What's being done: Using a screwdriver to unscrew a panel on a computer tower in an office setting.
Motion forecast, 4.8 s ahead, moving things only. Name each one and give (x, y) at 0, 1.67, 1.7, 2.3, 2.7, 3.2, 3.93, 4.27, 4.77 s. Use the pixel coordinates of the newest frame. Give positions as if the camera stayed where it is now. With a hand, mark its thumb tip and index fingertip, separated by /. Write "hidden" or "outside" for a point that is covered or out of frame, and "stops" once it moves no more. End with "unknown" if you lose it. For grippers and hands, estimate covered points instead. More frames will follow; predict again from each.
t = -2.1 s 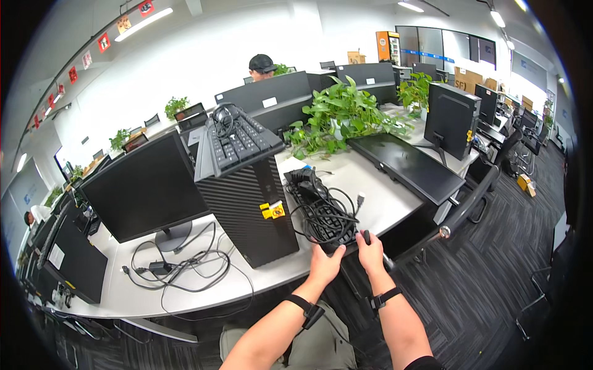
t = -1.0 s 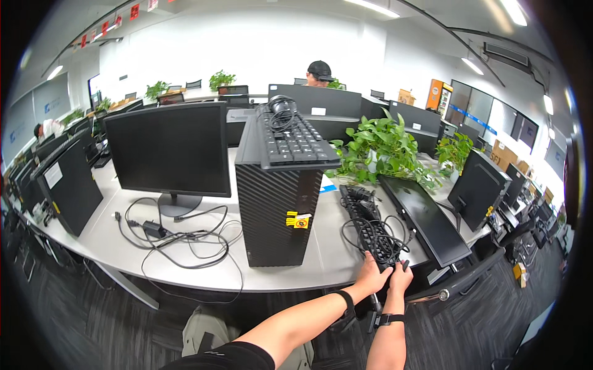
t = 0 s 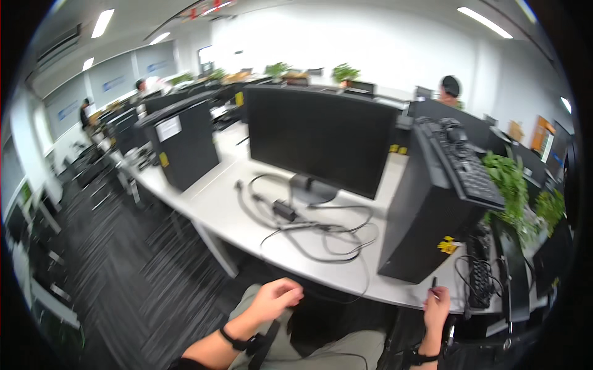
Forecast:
black keyboard with wired mouse: (461, 162) (461, 162) (451, 153) (439, 154) (438, 136) (222, 165) (190, 204) (204, 186) (199, 184)
left hand: (298, 292)/(300, 291) (443, 178)/(433, 201) (442, 173)/(430, 200) (428, 174)/(428, 186) (411, 172)/(424, 165) (187, 254)/(209, 221) (176, 234)/(184, 228) (184, 212)/(192, 208) (181, 213)/(188, 209)
right hand: (431, 293)/(433, 289) (491, 198)/(479, 210) (490, 197)/(478, 210) (461, 194)/(448, 211) (446, 193)/(431, 203) (304, 313)/(303, 306) (248, 282)/(257, 266) (284, 297)/(286, 291) (315, 297)/(315, 294)

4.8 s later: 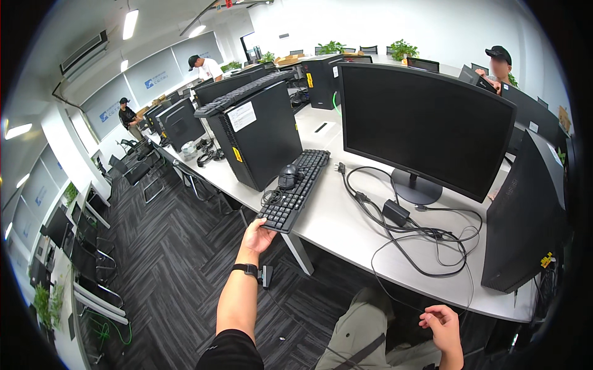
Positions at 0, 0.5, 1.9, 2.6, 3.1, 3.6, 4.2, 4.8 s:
black power adapter with thin lead: (396, 213) (396, 213) (402, 183) (334, 102) (161, 123) (107, 199) (120, 256) (124, 283)
black HDMI cable: (445, 220) (445, 220) (434, 189) (448, 129) (369, 77) (188, 167) (214, 233) (186, 246)
left hand: (264, 219)/(272, 213) (263, 216)/(263, 215) (398, 193)/(390, 180) (329, 108)/(313, 105) (154, 131)/(160, 128) (102, 205)/(111, 194) (115, 270)/(125, 247) (121, 295)/(127, 275)
right hand: (427, 316)/(427, 312) (429, 313)/(427, 310) (447, 327)/(448, 320) (431, 293)/(444, 272) (435, 263)/(452, 246) (450, 247)/(453, 238) (440, 275)/(444, 275) (553, 251)/(550, 246)

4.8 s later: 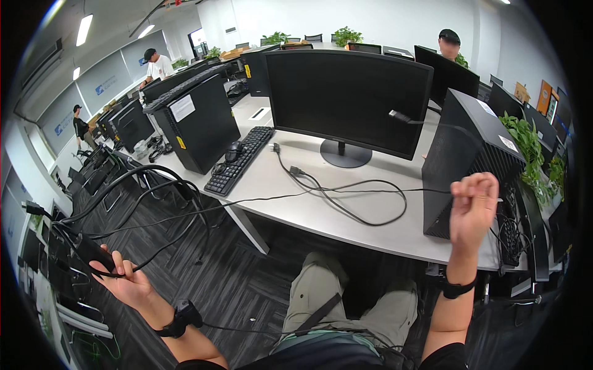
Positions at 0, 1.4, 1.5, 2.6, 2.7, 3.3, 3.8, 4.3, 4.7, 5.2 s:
black power adapter with thin lead: (95, 254) (120, 253) (119, 253) (131, 245) (128, 245) (136, 302) (188, 315) (172, 324) (168, 339) (142, 324)
black HDMI cable: (139, 203) (165, 220) (172, 223) (190, 221) (171, 214) (143, 279) (199, 301) (194, 305) (197, 329) (179, 334)
black power cord with plug: (332, 191) (342, 216) stops
left hand: (93, 266)/(97, 247) (116, 261)/(116, 245) (118, 261)/(117, 246) (129, 256)/(129, 246) (127, 257)/(126, 249) (136, 303)/(133, 300) (188, 317)/(187, 313) (183, 332)/(173, 323) (169, 346)/(164, 332) (138, 326)/(139, 321)
right hand: (485, 182)/(479, 177) (382, 218)/(385, 217) (388, 205)/(391, 205) (397, 146)/(402, 147) (365, 189)/(371, 190) (247, 286)/(253, 271) (223, 305)/(227, 299) (226, 314)/(230, 313) (210, 293)/(214, 289) (221, 306)/(225, 302)

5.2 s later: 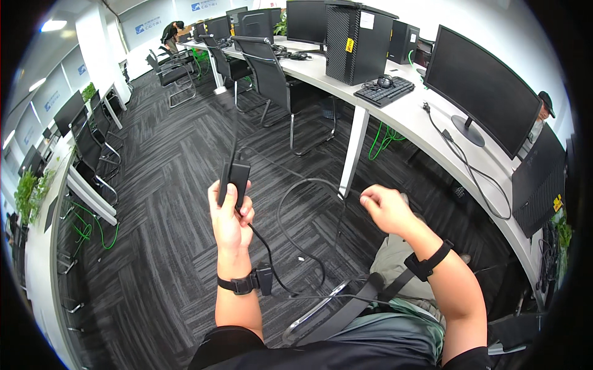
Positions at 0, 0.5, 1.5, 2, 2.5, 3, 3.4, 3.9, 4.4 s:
black power adapter with thin lead: (234, 185) (264, 174) (278, 198) (338, 173) (478, 90) (533, 136) (515, 163) (503, 172) (496, 181)
black HDMI cable: (292, 217) (302, 204) (296, 208) (271, 249) (222, 237) (209, 236) (239, 227) (289, 215) (308, 205)
left hand: (227, 185)/(228, 181) (260, 180)/(257, 169) (288, 212)/(269, 191) (271, 196)/(269, 182) (178, 202)/(189, 191) (146, 214)/(150, 202) (181, 192)/(188, 180) (254, 173)/(261, 163) (277, 161)/(282, 153)
right hand: (364, 199)/(364, 198) (339, 219)/(342, 193) (334, 206)/(341, 173) (378, 155)/(365, 165) (495, 89)/(486, 89) (532, 132)/(526, 137) (514, 161)/(509, 165) (503, 166)/(497, 170) (494, 187)/(489, 191)

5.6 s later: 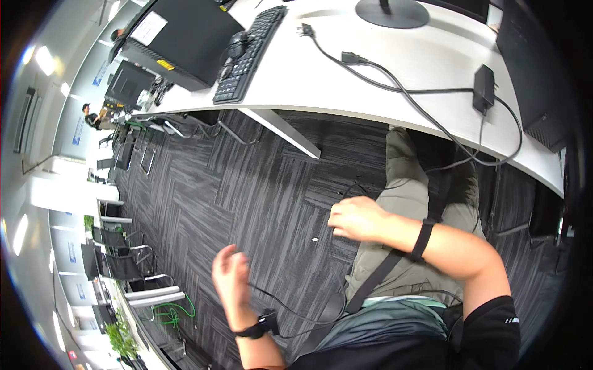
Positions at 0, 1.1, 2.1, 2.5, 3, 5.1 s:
black power adapter with thin lead: (484, 89) (484, 89) (479, 86) (487, 96) (496, 108) (498, 111)
black HDMI cable: (259, 291) (191, 280) (196, 290) (200, 286) (218, 275) (274, 278)
left hand: (231, 256)/(236, 254) (159, 269)/(166, 264) (160, 301)/(164, 295) (171, 285)/(179, 283) (188, 270)/(196, 267) (255, 288)/(241, 267)
right hand: (337, 234)/(336, 224) (398, 206)/(399, 206) unknown

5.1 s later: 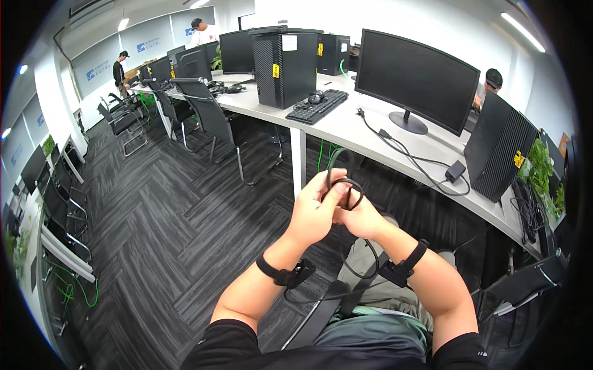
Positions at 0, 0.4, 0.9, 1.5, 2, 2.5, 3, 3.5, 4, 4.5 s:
black HDMI cable: (345, 194) (404, 165) (378, 184) (357, 179) (369, 180) (324, 92) (311, 93) (316, 96) (362, 84) (362, 84)
left hand: (338, 189)/(334, 170) (325, 235)/(339, 248) (247, 192)/(260, 190) (357, 227)/(352, 201) (358, 213)/(353, 201) (316, 108)/(310, 105) (308, 105)/(303, 96) (326, 105)/(311, 86) (389, 160)/(387, 159) (455, 183)/(446, 164)
right hand: (328, 211)/(326, 195) (412, 137)/(399, 144) (374, 161)/(371, 168) (338, 188)/(353, 189) (355, 183)/(358, 186) (384, 233)/(375, 231) (395, 240)/(389, 241) (394, 234)/(387, 239) (387, 240)/(380, 245) (391, 240)/(387, 244)

